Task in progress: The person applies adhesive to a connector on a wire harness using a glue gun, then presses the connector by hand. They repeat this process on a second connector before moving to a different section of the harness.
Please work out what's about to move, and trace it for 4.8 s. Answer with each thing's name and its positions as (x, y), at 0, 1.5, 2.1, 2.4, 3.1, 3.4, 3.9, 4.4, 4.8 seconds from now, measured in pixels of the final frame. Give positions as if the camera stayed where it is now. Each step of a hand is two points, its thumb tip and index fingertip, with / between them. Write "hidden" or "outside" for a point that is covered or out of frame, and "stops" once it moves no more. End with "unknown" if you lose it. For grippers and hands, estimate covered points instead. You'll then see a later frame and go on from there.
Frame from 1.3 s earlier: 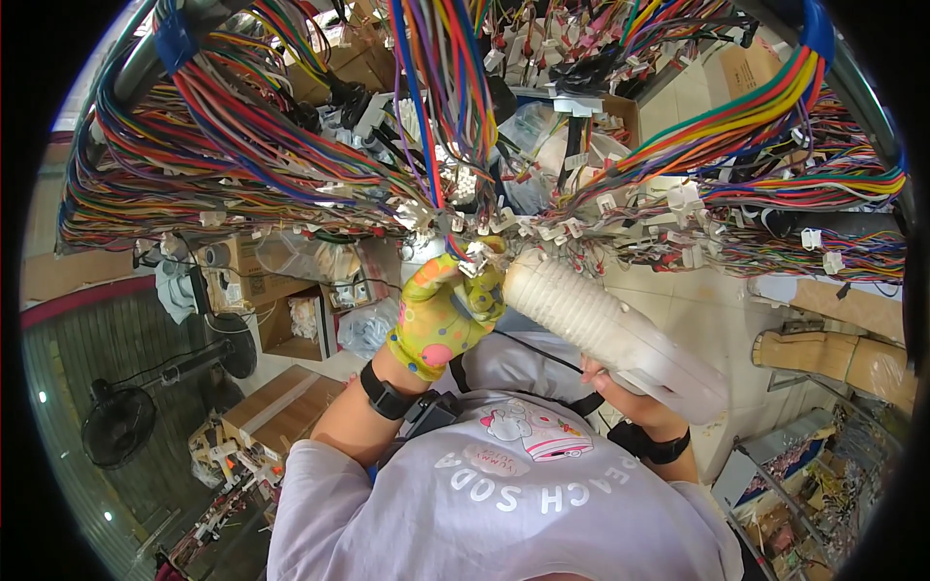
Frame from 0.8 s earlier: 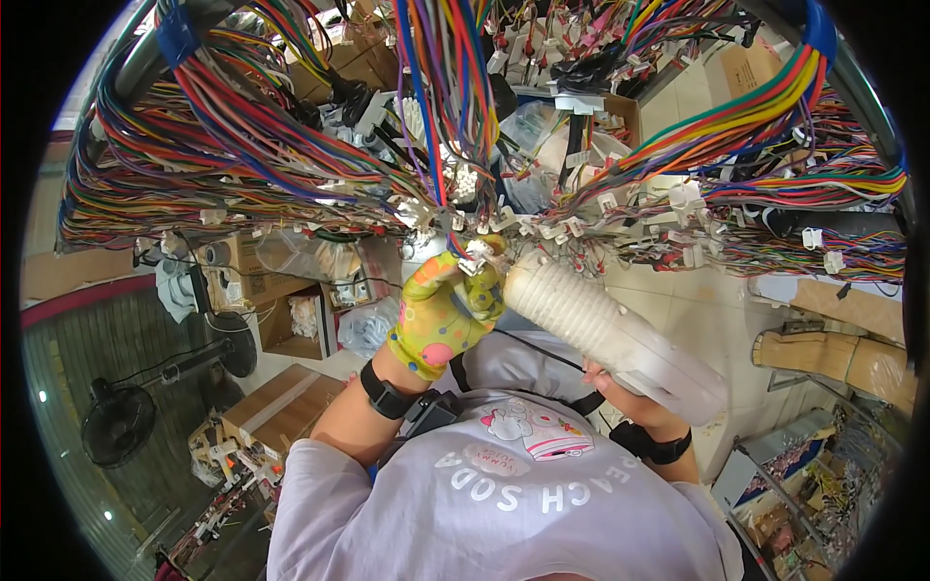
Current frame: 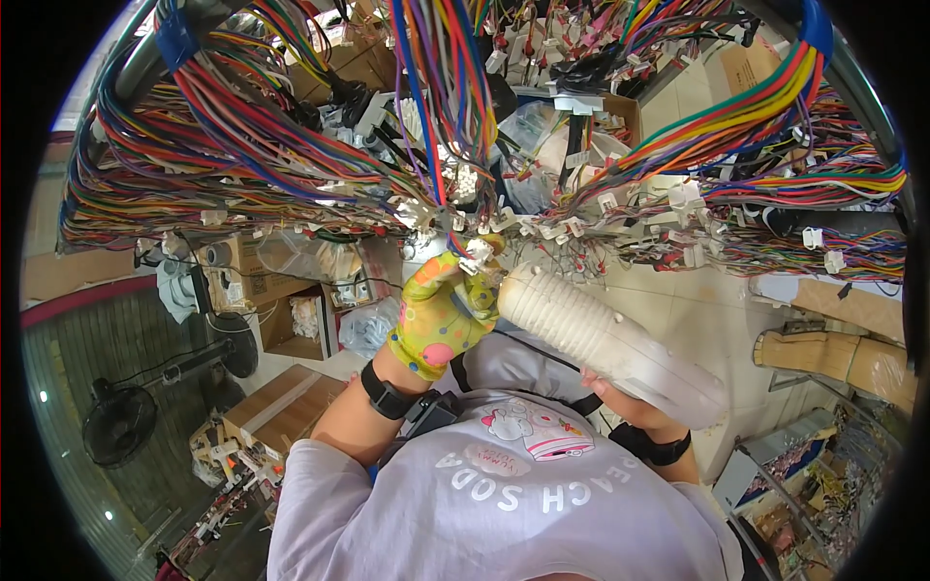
white hot glue gun with orange trigger: (615, 346) (618, 333) (625, 338) (628, 335) (703, 354) (717, 357) (699, 359) (648, 368) (721, 359)
wire harness lead with white connector: (477, 256) (475, 257) (477, 257) (481, 247) (464, 213) stops
wire harness lead with white connector: (684, 195) (684, 195) (684, 195) (684, 195) (684, 195) (622, 178) (636, 237) (585, 249) (617, 281)
left hand: (436, 255)/(486, 242) (450, 255)/(497, 240) (442, 259)/(497, 241) (434, 259)/(497, 231) (593, 251)/(614, 223) (613, 189)/(636, 182) (616, 238)/(632, 214) (583, 268)/(566, 234) (612, 301)/(608, 267)
right hand: (599, 378)/(597, 356) (604, 372)/(608, 324) (611, 376)/(610, 335) (610, 378)/(611, 340) (653, 405)/(664, 341) (668, 403)/(683, 345) (660, 411)/(672, 359) (619, 405)/(620, 376) (660, 402)/(677, 343)

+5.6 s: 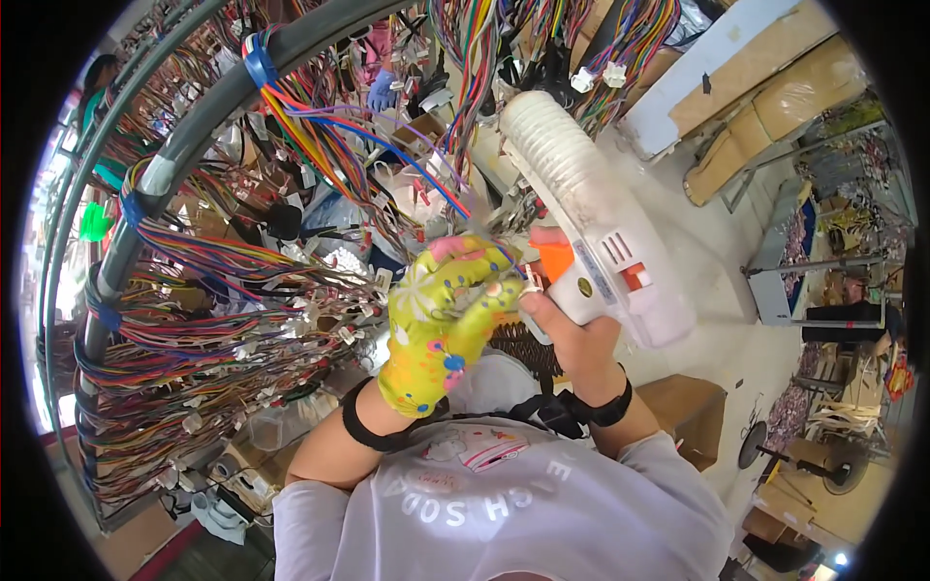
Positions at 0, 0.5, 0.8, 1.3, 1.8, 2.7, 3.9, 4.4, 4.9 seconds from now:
white hot glue gun with orange trigger: (599, 225) (587, 212) (564, 201) (575, 204) (571, 206) (573, 206) (583, 194) (581, 191) (562, 194)
wire harness lead with white connector: (529, 285) (525, 306) (522, 310) (521, 284) (517, 286) (519, 290) (542, 272) (560, 276) (549, 284)
left hand: (511, 294)/(496, 272) (501, 289)/(506, 278) (511, 291)/(509, 279) (503, 266)/(482, 240) (491, 256)/(490, 241) (479, 252)/(479, 216) (388, 194)/(397, 149) (416, 249)/(451, 187) (390, 245)/(435, 164)
right hand: (525, 299)/(547, 236) (530, 317)/(544, 232) (528, 314)/(534, 224) (525, 300)/(541, 217) (521, 297)/(542, 213) (528, 302)/(544, 217) (537, 283)/(551, 203) (535, 286)/(545, 205) (527, 291)/(534, 206)

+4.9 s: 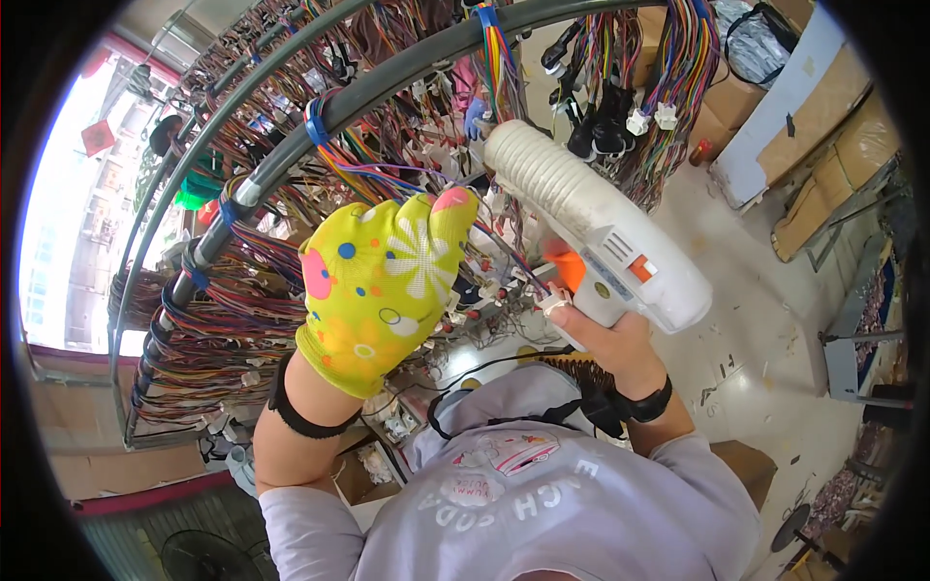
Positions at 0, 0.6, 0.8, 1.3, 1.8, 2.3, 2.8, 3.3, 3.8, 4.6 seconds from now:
white hot glue gun with orange trigger: (600, 227) (602, 233) (604, 231) (589, 238) (587, 232) (584, 223) (582, 224) (585, 217) (582, 216) (609, 252)
wire harness lead with white connector: (554, 301) (551, 304) (553, 308) (541, 313) (544, 320) (551, 320) (548, 318) (541, 304) (540, 294) (498, 269)
left hand: (431, 253)/(464, 191) (439, 220)/(451, 198) (454, 273)/(453, 233) (518, 288)/(527, 278) (518, 319)/(526, 301) (541, 319)/(549, 299) (541, 301)/(528, 292) (531, 283)/(527, 281) (536, 328)/(534, 287) (507, 282)/(489, 268)
right hand: (558, 314)/(575, 236) (557, 324)/(566, 251) (557, 321)/(567, 247) (548, 327)/(551, 255) (551, 332)/(554, 262) (558, 326)/(561, 247) (545, 324)/(556, 244) (546, 313)/(559, 237) (548, 304)/(557, 237) (584, 324)/(586, 264)

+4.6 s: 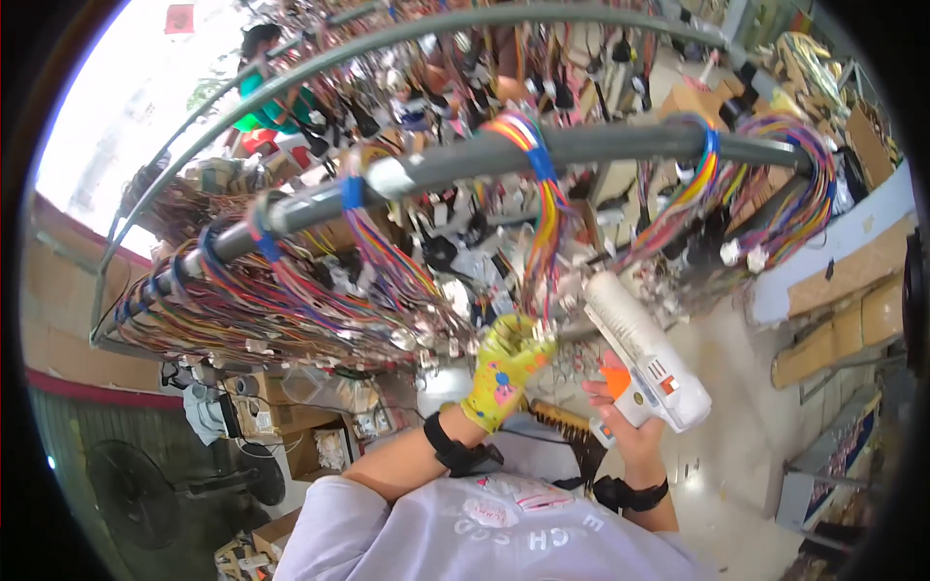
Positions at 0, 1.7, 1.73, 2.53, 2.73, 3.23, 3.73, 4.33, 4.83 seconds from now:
white hot glue gun with orange trigger: (648, 353) (623, 408) stops
left hand: (548, 346)/(535, 327) (553, 334)/(533, 317) (553, 335)/(533, 317) (549, 333)/(533, 317) (549, 334)/(533, 317) (545, 333)/(533, 314) (541, 335)/(532, 311) (531, 332)/(536, 306) (530, 327)/(535, 303)
right hand: (605, 408)/(623, 355) (597, 444)/(596, 426) stops

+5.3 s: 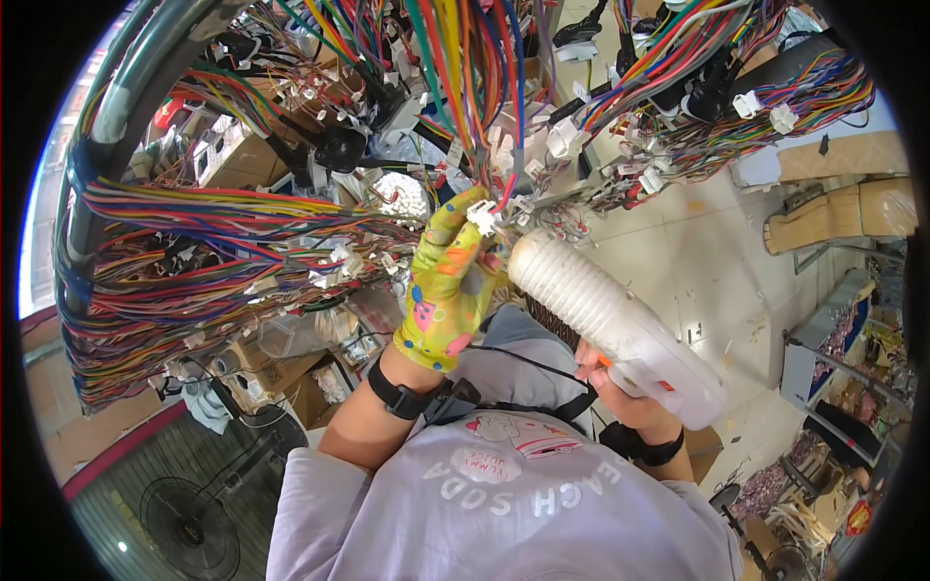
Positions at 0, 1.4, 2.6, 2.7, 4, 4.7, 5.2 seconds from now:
white hot glue gun with orange trigger: (619, 330) (622, 327) (621, 329) (621, 329) (618, 334) (637, 322) (643, 331)
wire harness lead with white connector: (482, 216) (487, 225) (482, 229) (482, 229) (482, 231) (486, 224) (501, 215)
left hand: (472, 230)/(474, 191) (468, 232)/(494, 197) (455, 233)/(503, 208) (457, 234)/(504, 209) (460, 233)/(504, 207) (469, 240)/(492, 205) (468, 232)/(482, 195)
right hand: (594, 373)/(592, 354) (596, 373)/(593, 349) (598, 373)/(594, 363) (599, 372)/(594, 362) (601, 370)/(594, 357) (607, 373)/(605, 352) (613, 389)/(608, 345)

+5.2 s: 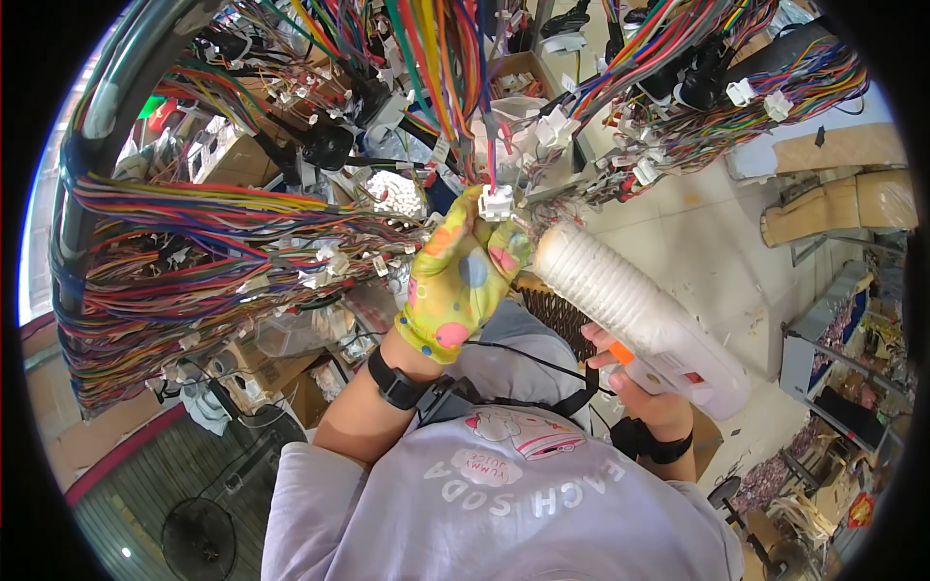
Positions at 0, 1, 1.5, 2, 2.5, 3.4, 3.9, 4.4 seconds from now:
left hand: (462, 221)/(476, 184) (483, 228)/(459, 202) (484, 226)/(463, 203) (481, 230)/(460, 205) (481, 229)/(463, 205) (478, 214)/(487, 191) stops

